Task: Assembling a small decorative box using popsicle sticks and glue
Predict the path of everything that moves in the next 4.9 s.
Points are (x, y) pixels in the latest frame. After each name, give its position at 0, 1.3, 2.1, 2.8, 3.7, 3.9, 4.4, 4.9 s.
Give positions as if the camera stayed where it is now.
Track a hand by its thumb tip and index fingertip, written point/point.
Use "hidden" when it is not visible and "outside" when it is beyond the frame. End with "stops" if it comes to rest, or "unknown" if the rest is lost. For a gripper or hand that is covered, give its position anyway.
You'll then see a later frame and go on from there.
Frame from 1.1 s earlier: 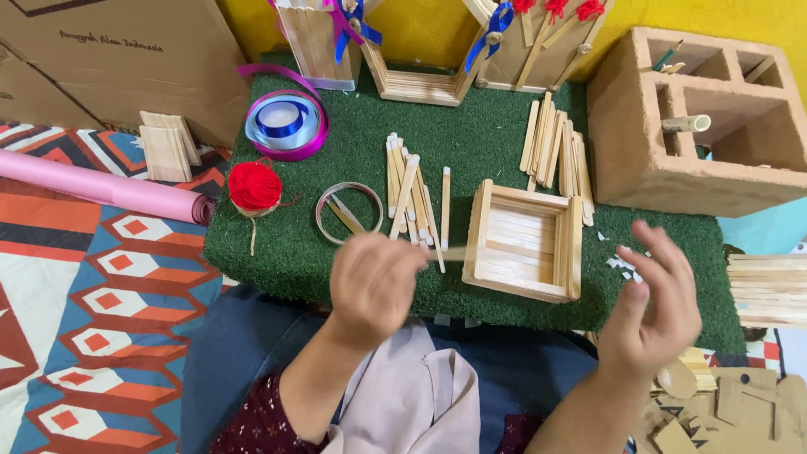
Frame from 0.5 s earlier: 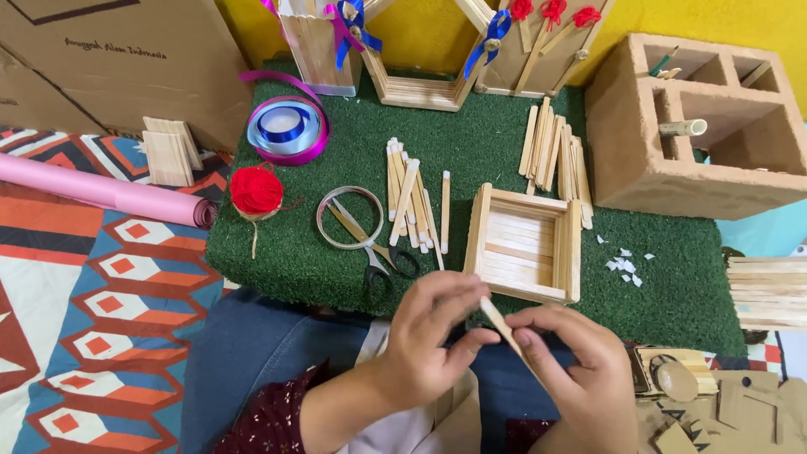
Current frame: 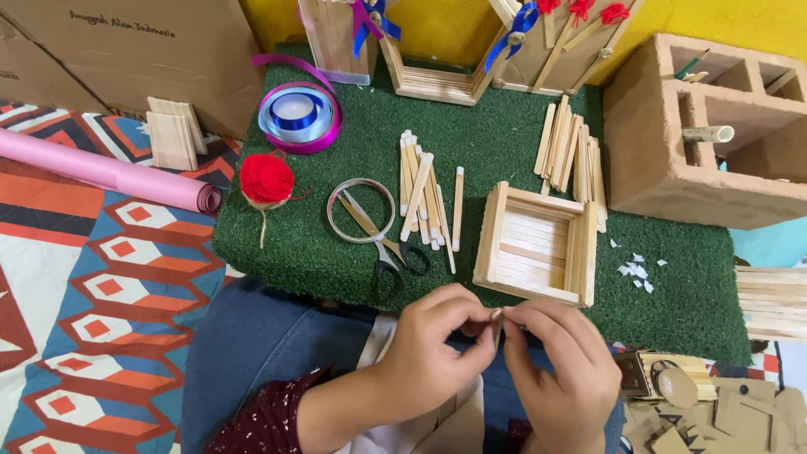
right hand: (507, 330)/(512, 315) (492, 329)/(503, 314) (489, 329)/(501, 317) (496, 328)/(499, 316) (485, 329)/(497, 319) (490, 331)/(502, 319) (498, 330)/(507, 315) (498, 327)/(509, 314)

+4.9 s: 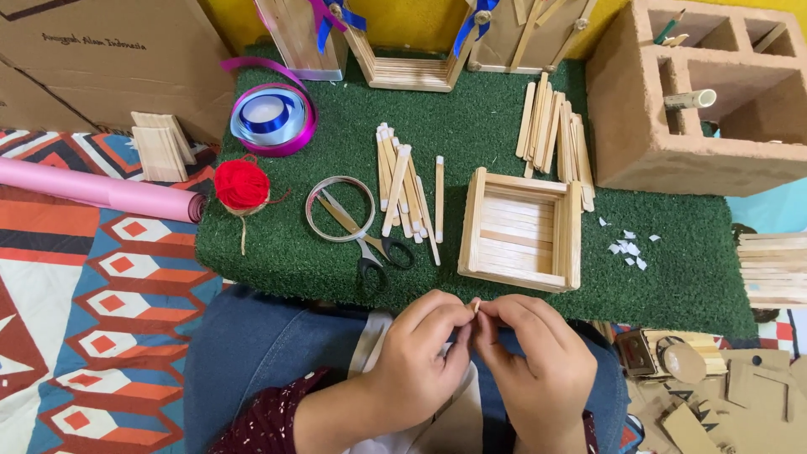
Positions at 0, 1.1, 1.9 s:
wooden popsicle stick with taped ends: (475, 311) (475, 318) (480, 353)

